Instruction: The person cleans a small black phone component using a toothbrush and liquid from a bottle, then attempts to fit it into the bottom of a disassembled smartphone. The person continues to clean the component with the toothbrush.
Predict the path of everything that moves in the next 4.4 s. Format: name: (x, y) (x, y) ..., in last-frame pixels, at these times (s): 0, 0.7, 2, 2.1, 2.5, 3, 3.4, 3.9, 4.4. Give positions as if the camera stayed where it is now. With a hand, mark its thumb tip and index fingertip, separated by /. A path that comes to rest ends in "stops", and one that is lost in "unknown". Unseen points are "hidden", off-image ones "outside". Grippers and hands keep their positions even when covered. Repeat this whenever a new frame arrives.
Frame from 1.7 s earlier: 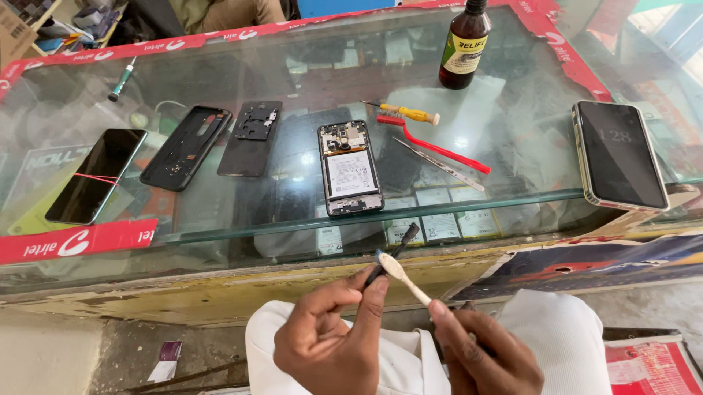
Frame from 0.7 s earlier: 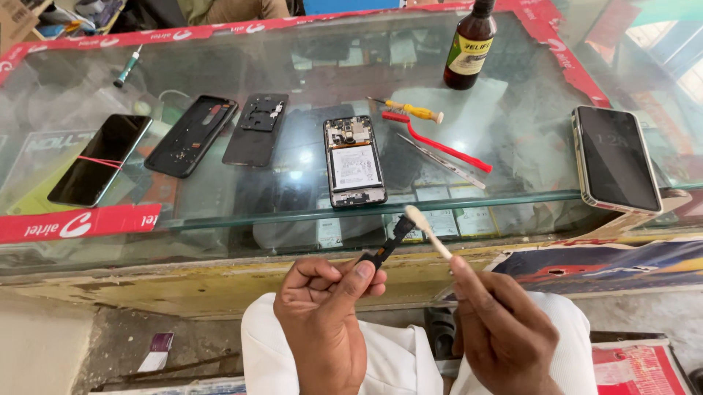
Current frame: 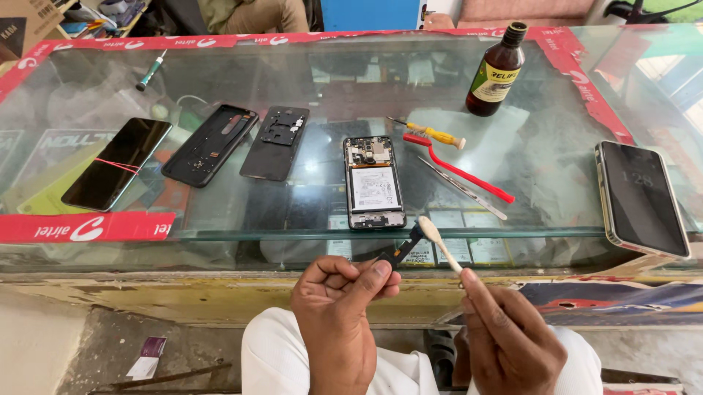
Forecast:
white toothbrush with blue bristles: (456, 267) (411, 240) (397, 224) (416, 214) (414, 215) (415, 207) (409, 208) (422, 209) (391, 227)
small black phone component: (400, 251) (386, 205) (378, 183) (375, 185) (374, 186) (375, 187) (373, 187) (373, 187) (379, 191)
left hand: (377, 267)/(356, 271) (360, 222)/(342, 227) (356, 187)/(340, 188) (357, 188)/(341, 189) (357, 187)/(340, 188) (355, 191)/(337, 192) stops
right hand: (457, 305)/(459, 278) (423, 259)/(426, 230) (411, 245)/(407, 224) (413, 244)/(410, 223) (417, 239)/(413, 220) (420, 242)/(419, 216) (406, 241)/(410, 211) (417, 247)/(417, 220) (409, 249)/(409, 220)

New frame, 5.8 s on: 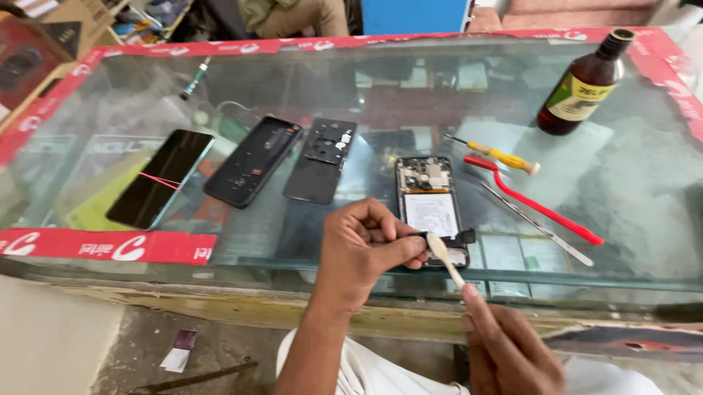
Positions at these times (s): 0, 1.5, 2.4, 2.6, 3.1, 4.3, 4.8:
white toothbrush with blue bristles: (459, 281) (455, 299) (435, 298) (448, 275) (440, 287) (513, 247) (464, 267)
small black phone component: (445, 240) (419, 255) (327, 246) (330, 259) (416, 262) (433, 244) (430, 246)
left hand: (417, 240)/(392, 235) (413, 247)/(410, 225) (329, 251)/(327, 230) (337, 249)/(331, 222) (414, 251)/(397, 213) (430, 242)/(413, 205) (430, 248)/(411, 209)
right hand: (487, 315)/(492, 286) (466, 334)/(475, 304) (455, 320)/(459, 292) (461, 324)/(466, 295) (461, 322)/(465, 288) (495, 280)/(495, 256) (467, 302)/(468, 269)

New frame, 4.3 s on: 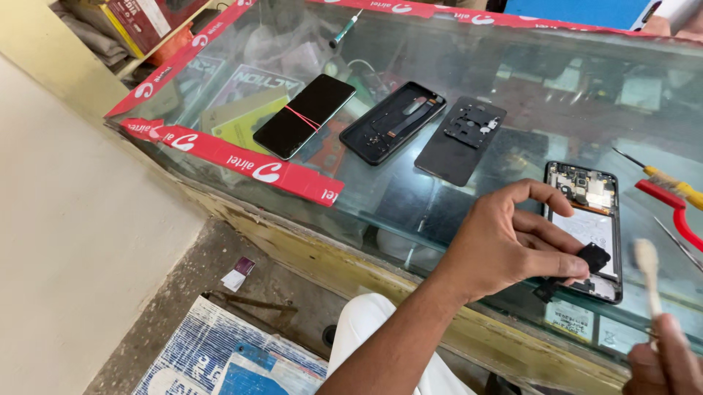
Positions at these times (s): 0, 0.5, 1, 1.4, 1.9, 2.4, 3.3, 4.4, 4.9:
white toothbrush with blue bristles: (656, 307) (595, 308) (596, 315) (618, 323) (607, 315) (576, 344) (581, 343) (571, 297) (560, 318)
small black phone component: (577, 270) (576, 271) (557, 277) (568, 278) (570, 278) (566, 267) (562, 255) (554, 262) (551, 261)
left hand: (576, 267)/(561, 220) (577, 273)/(561, 223) (565, 272)/(553, 240) (570, 275)/(555, 241) (576, 276)/(556, 241) (567, 267)/(581, 228) (553, 235)/(560, 215) (551, 238)/(565, 228) (548, 237)/(562, 225)
right hand: (613, 335)/(627, 309) (584, 347)/(604, 312) (598, 357)/(621, 326) (609, 360)/(646, 333) (596, 357)/(623, 329) (574, 377)/(599, 344) (570, 375)/(599, 347) (554, 343)/(580, 313) (554, 351)/(587, 323)

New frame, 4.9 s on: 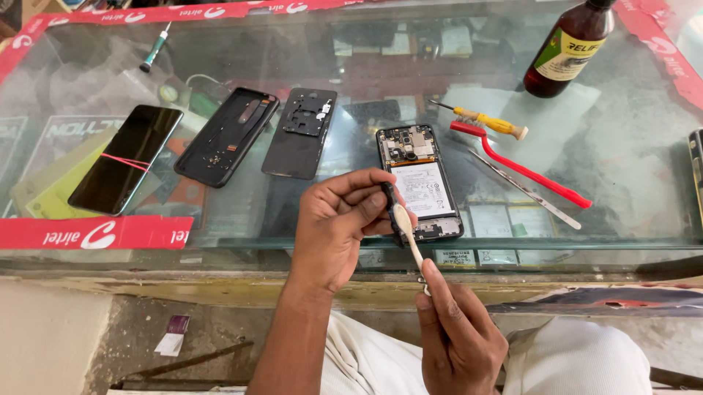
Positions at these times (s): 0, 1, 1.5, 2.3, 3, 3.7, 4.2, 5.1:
white toothbrush with blue bristles: (418, 258) (421, 244) (418, 227) (428, 232) (433, 257) (445, 242) (435, 260) (436, 264)
small black phone component: (392, 213) (399, 215) (402, 210) (399, 210) (397, 207) (409, 224) (408, 225) (404, 227)
left hand: (382, 193)/(391, 178) (391, 195)/(400, 178) (390, 192)/(397, 174) (395, 201)/(370, 164) (393, 200)/(370, 170) (411, 217)/(411, 183) (405, 218)/(401, 177) (402, 215)/(393, 182)
right hand: (424, 287)/(435, 254) (421, 279)/(429, 242) (419, 274)/(426, 237) (438, 283)/(441, 244) (446, 303)/(456, 264) (447, 278)/(453, 246) (440, 291)/(446, 257) (444, 292)/(449, 258)

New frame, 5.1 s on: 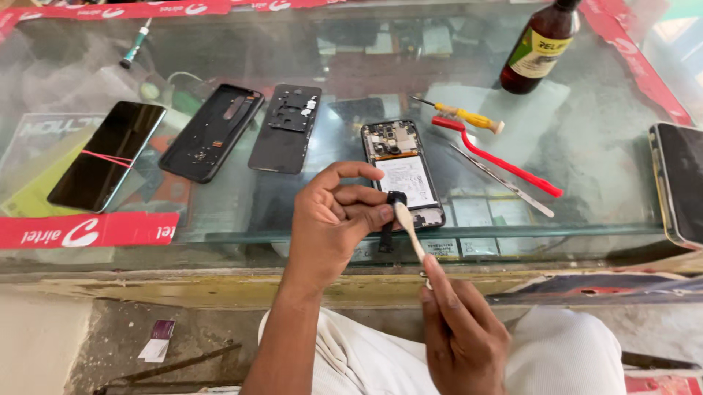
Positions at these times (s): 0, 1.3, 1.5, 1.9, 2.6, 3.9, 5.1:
white toothbrush with blue bristles: (421, 253) (410, 235) (414, 255) (410, 240) (411, 253) (412, 242) (413, 232)
left hand: (388, 207)/(379, 176) (377, 202)/(380, 180) (380, 203)/(382, 182) (378, 204)/(382, 184) (379, 203)/(384, 182) (383, 207)/(387, 186) (387, 206)/(391, 184)

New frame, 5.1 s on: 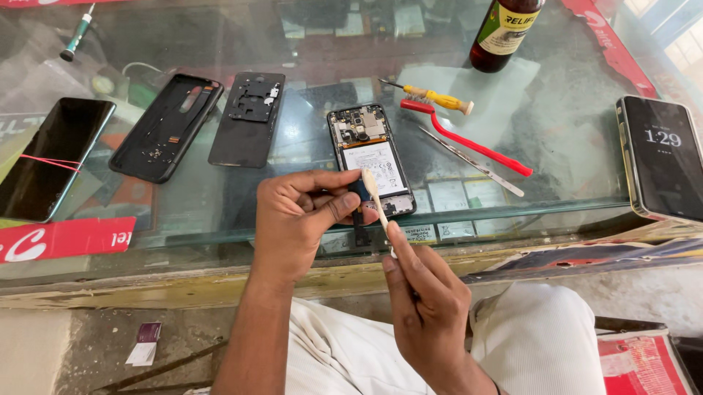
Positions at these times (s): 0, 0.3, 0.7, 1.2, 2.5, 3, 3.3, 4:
white toothbrush with blue bristles: (384, 222) (390, 236) (389, 232) (384, 213) (416, 223) (395, 248) (387, 233) (431, 281)
small black phone component: (358, 213) (359, 211) (360, 209) (357, 207) (357, 198) (354, 193) (353, 188) (367, 167)
left hand: (356, 196)/(359, 173) (357, 196)/(362, 175) (357, 195)/(362, 174) (352, 191)/(356, 167) (350, 185)/(354, 154) (344, 178)/(348, 158) (343, 178)/(347, 157) (334, 186)/(330, 172)
right hand: (390, 267)/(393, 230) (394, 269)/(399, 231) (397, 267)/(401, 230) (392, 268)/(395, 230) (425, 266)/(426, 229) (402, 279)/(413, 243) (396, 264)/(399, 234) (433, 313)/(446, 277)

